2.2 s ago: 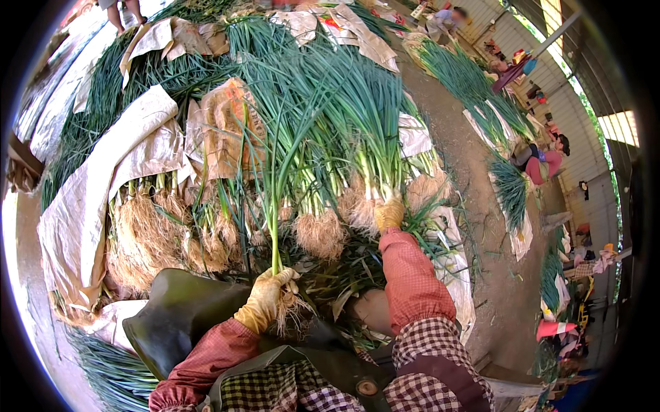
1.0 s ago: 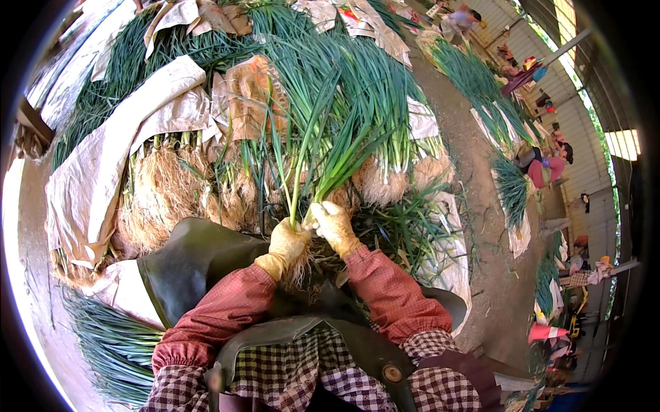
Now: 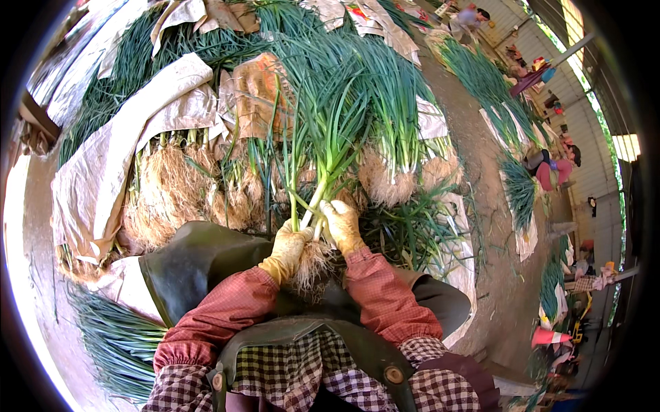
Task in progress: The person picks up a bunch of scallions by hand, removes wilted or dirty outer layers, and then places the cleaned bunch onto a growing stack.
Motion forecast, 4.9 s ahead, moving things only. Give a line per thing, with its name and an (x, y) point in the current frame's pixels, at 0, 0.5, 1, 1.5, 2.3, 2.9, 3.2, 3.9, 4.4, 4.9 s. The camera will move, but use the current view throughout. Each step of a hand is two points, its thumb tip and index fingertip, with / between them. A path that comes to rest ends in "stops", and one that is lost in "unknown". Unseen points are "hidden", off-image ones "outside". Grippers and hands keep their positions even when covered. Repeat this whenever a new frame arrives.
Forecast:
bunch of scallions with roots: (318, 185) (322, 186) (323, 168) (317, 173) (307, 176) (289, 170) (293, 182) (299, 188) (297, 183) (304, 180)
thin scallion: hidden hidden hidden hidden hidden (384, 139) (345, 170) (347, 178) (346, 180) (340, 178)
left hand: (312, 228)/(310, 219) (320, 235)/(317, 217) (320, 229)/(325, 224) (312, 224)/(315, 225) (307, 227)/(306, 220) (298, 228)/(301, 224) (308, 231)/(307, 223) (311, 233)/(307, 227) (307, 224)/(308, 222) (310, 211)/(320, 219)
right hand: (325, 203)/(322, 207) (325, 209)/(321, 210) (332, 204)/(315, 204) (321, 222)/(308, 222) (297, 201)/(294, 196) (374, 171)/(378, 170) (319, 204)/(318, 210) (338, 209)/(344, 210) (383, 192)/(379, 183) (309, 225)/(316, 222)

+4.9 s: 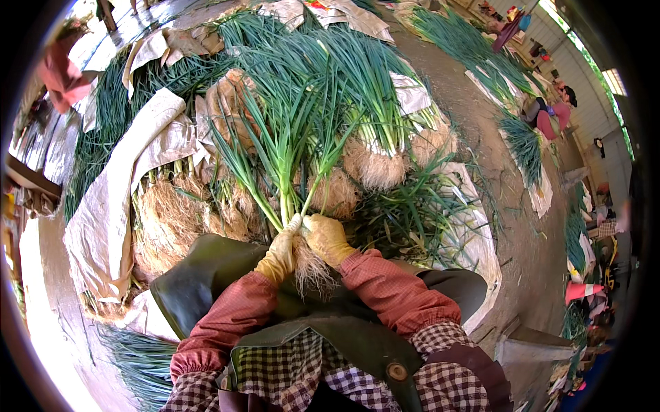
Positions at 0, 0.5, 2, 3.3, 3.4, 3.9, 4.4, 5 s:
bunch of scallions with roots: (286, 185) (292, 184) (297, 208) (247, 187) (247, 188) (272, 196) (285, 191) (283, 199)
long leafy scallion: hidden hidden hidden (337, 128) (324, 148) (338, 148) (344, 145) (344, 145)
left hand: (298, 215)/(310, 220) (311, 225)/(313, 234) (310, 271)/(327, 271) (287, 226)/(292, 229) (286, 222)/(289, 229) (305, 241)/(307, 234) (312, 243)/(309, 232) (304, 241)/(313, 240)
right hand: (301, 228)/(307, 223) (310, 221)/(307, 222) (301, 34)/(308, 54) (322, 203)/(329, 195) (308, 228)/(314, 214) (341, 186)/(347, 182) (301, 183)/(313, 186) (315, 210)/(307, 214)

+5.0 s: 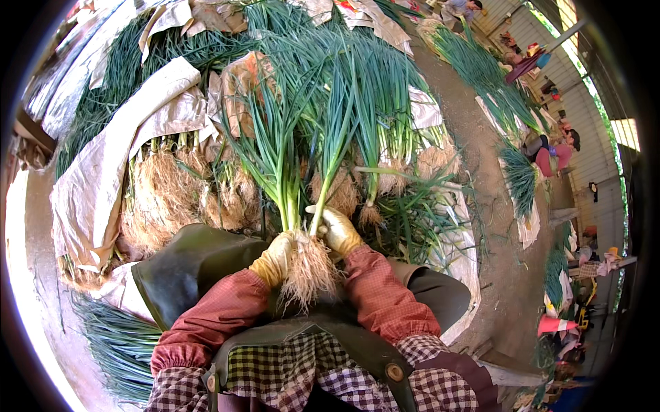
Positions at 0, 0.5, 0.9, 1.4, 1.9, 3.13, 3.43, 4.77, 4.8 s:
bunch of scallions with roots: (291, 191) (291, 186) (285, 190) (286, 192) (287, 191) (297, 190) (303, 184) (306, 194) (305, 194)
long leafy scallion: (370, 149) (370, 149) (370, 149) (369, 141) (335, 169) (332, 180) (344, 184) hidden hidden
right hand: (320, 207)/(311, 210) (389, 187)/(385, 184) (315, 212)/(309, 219) (363, 190)/(374, 185) (323, 200)/(326, 208) (312, 210)/(315, 210) (311, 232)/(312, 228) (331, 207)/(324, 204) (325, 207)/(319, 206)

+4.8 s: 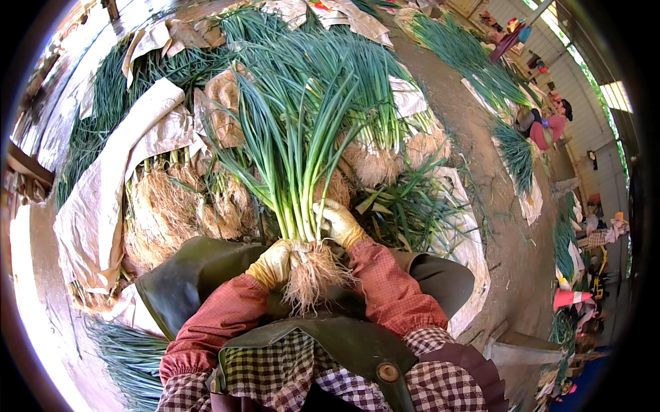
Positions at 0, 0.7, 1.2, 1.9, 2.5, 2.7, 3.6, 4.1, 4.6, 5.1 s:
bunch of scallions with roots: (295, 196) (292, 196) (290, 192) (256, 186) (255, 180) (249, 177) (257, 190) (266, 190) (261, 196) (262, 189)
left hand: (308, 246)/(313, 244) (310, 235)/(313, 243) (308, 236)/(313, 235) (287, 229)/(290, 227) (280, 224)/(284, 216) (277, 221)/(280, 213) (292, 230)/(293, 227) (295, 234)/(296, 231) (284, 233)/(288, 231) (287, 230)/(290, 232)
right hand: (317, 206)/(310, 206) (317, 242)/(307, 245) (345, 202)/(339, 209) (283, 200)/(279, 205) (363, 146)/(378, 139) (350, 140)/(359, 133) (301, 181)/(304, 185) (314, 183)/(312, 190) (305, 216)/(299, 222) (330, 198)/(324, 200)

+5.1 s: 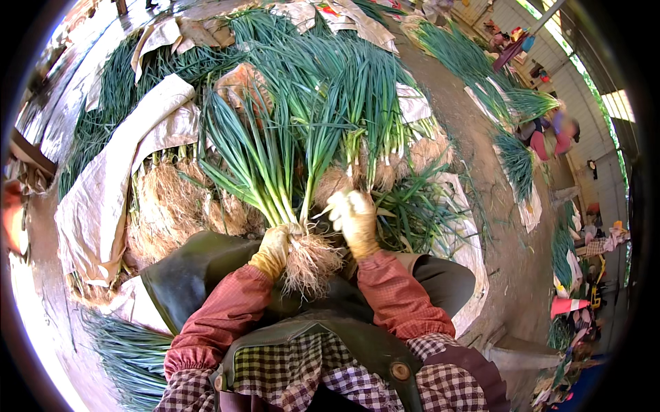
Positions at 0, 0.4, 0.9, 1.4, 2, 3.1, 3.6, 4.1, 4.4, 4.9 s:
bunch of scallions with roots: (273, 185) (289, 194) (278, 190) (263, 179) (263, 175) (281, 194) (269, 185) (271, 183) (268, 180) (269, 189)
small clump of scallions: hidden hidden hidden hidden hidden (353, 136) (337, 172) (333, 168) (337, 170) (335, 176)
left hand: (296, 227)/(298, 229) (315, 240)/(316, 243) (305, 238)/(305, 237) (288, 213)/(292, 208) (279, 215)/(294, 209) (312, 247)/(319, 243) (298, 231)/(301, 225) (297, 231)/(300, 234) (294, 221)/(297, 227) (296, 229)/(298, 230)
right hand: (341, 196)/(335, 197) (323, 215)/(319, 221) (320, 197)/(318, 206) (341, 199)/(339, 204) (323, 222)/(317, 227) (339, 180)/(345, 180) (318, 219)/(310, 215) (312, 204)/(319, 208) (310, 204)/(313, 217) (373, 203)/(378, 199)

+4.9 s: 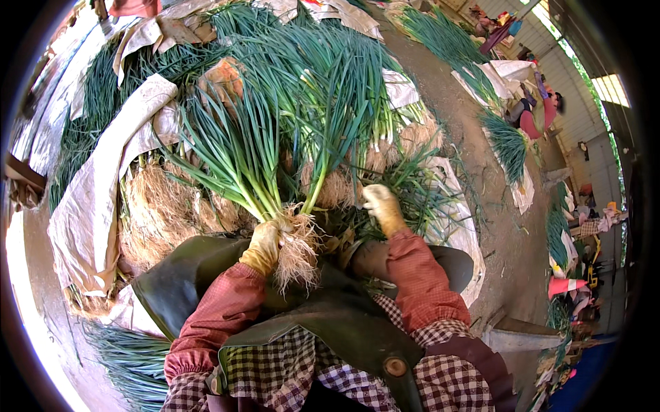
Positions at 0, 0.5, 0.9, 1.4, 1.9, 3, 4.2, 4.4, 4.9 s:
bunch of scallions with roots: (256, 183) (252, 183) (259, 183) (255, 185) (261, 186) (265, 182) (270, 188) (273, 185) (240, 182)
small clump of scallions: (322, 165) (325, 164) (333, 159) (334, 152) (328, 163) (324, 162) hidden hidden hidden
left hand: (287, 222)/(288, 223) (286, 222)/(286, 223) (292, 226)/(294, 228) (286, 228)/(288, 229) (292, 230)/(294, 232) (290, 229)/(297, 223) (304, 238)/(306, 243) (304, 237)/(307, 244) (250, 217)/(263, 203)
right hand: (363, 190)/(368, 186) (334, 227)/(325, 236) (309, 198)/(326, 187) (301, 172)/(291, 166) (315, 191)/(327, 197) (304, 209)/(306, 210) (294, 184)/(290, 182) (331, 160)/(331, 162) (381, 181)/(382, 177)

